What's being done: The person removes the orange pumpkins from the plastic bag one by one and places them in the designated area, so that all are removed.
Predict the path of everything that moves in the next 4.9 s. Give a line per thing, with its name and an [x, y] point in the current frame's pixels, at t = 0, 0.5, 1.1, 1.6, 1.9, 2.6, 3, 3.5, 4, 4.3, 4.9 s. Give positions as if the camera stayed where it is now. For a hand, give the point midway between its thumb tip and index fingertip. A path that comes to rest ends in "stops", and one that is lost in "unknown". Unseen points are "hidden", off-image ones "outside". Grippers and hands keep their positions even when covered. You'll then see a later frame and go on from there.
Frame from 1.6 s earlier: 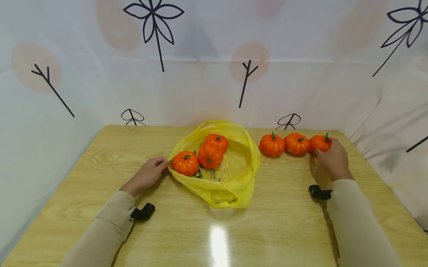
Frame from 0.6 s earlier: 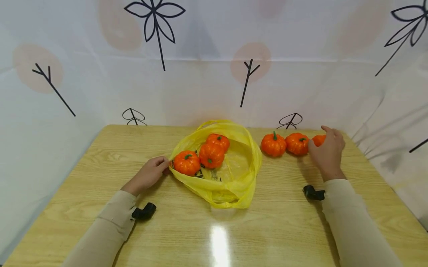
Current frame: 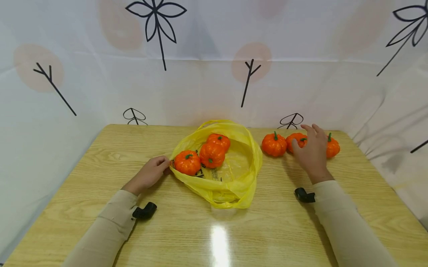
right hand: [306, 132] [288, 135] [265, 144] [249, 153] [240, 156] [225, 160] [221, 159] [222, 159] [224, 160] [225, 161] [226, 165]

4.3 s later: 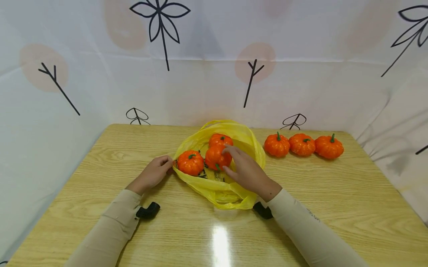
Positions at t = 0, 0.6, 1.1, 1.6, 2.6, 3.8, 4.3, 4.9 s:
orange toy pumpkin: [218, 157] [217, 159] [219, 159] [219, 159] [221, 158] [250, 146] [262, 145] [273, 150]
right hand: [228, 162] [229, 166] [232, 163] [230, 156] [231, 158] [264, 145] [277, 142] [288, 145]

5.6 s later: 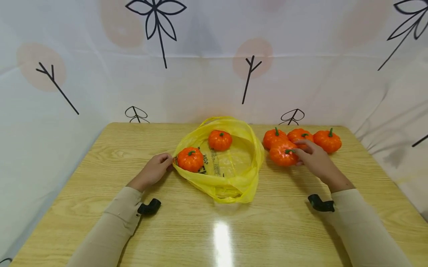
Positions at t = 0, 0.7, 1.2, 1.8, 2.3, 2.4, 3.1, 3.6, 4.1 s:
orange toy pumpkin: [284, 154] [292, 157] [300, 157] [314, 158] [319, 157] stops
right hand: [300, 145] [306, 150] [316, 150] [332, 152] [339, 151] [340, 151] [350, 142] [328, 140] [304, 143]

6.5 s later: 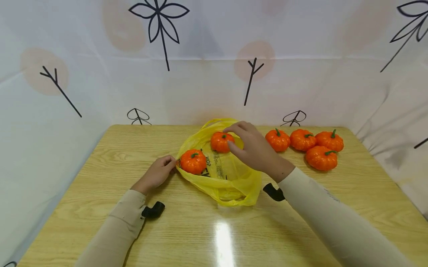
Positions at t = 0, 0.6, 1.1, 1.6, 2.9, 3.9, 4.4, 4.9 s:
orange toy pumpkin: [193, 162] [193, 162] [193, 162] [193, 162] [194, 161] [199, 155] [209, 157] [223, 158]
right hand: [231, 138] [211, 140] [200, 150] [198, 156] [199, 160] [207, 153] [217, 155] [232, 158]

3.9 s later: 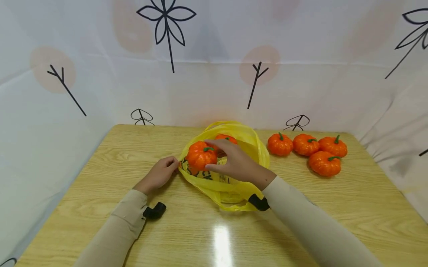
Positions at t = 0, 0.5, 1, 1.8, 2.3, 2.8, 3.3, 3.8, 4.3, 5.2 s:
orange toy pumpkin: [202, 156] [211, 159] [225, 160] [247, 163] [260, 158] [273, 155] [282, 157] [288, 161] [290, 162] [292, 163]
right hand: [210, 155] [220, 158] [235, 161] [257, 163] [269, 157] [281, 152] [290, 155] [296, 159] [299, 159] [300, 160]

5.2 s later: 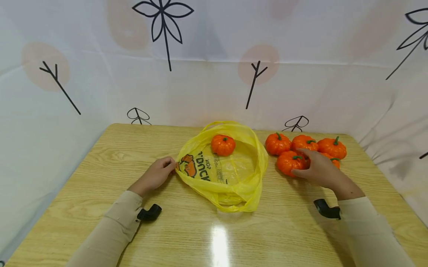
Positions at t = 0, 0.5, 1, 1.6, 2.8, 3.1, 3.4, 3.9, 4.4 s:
right hand: [299, 161] [299, 158] [295, 155] [284, 156] [254, 155] [246, 152] [237, 149] [232, 146] [231, 142]

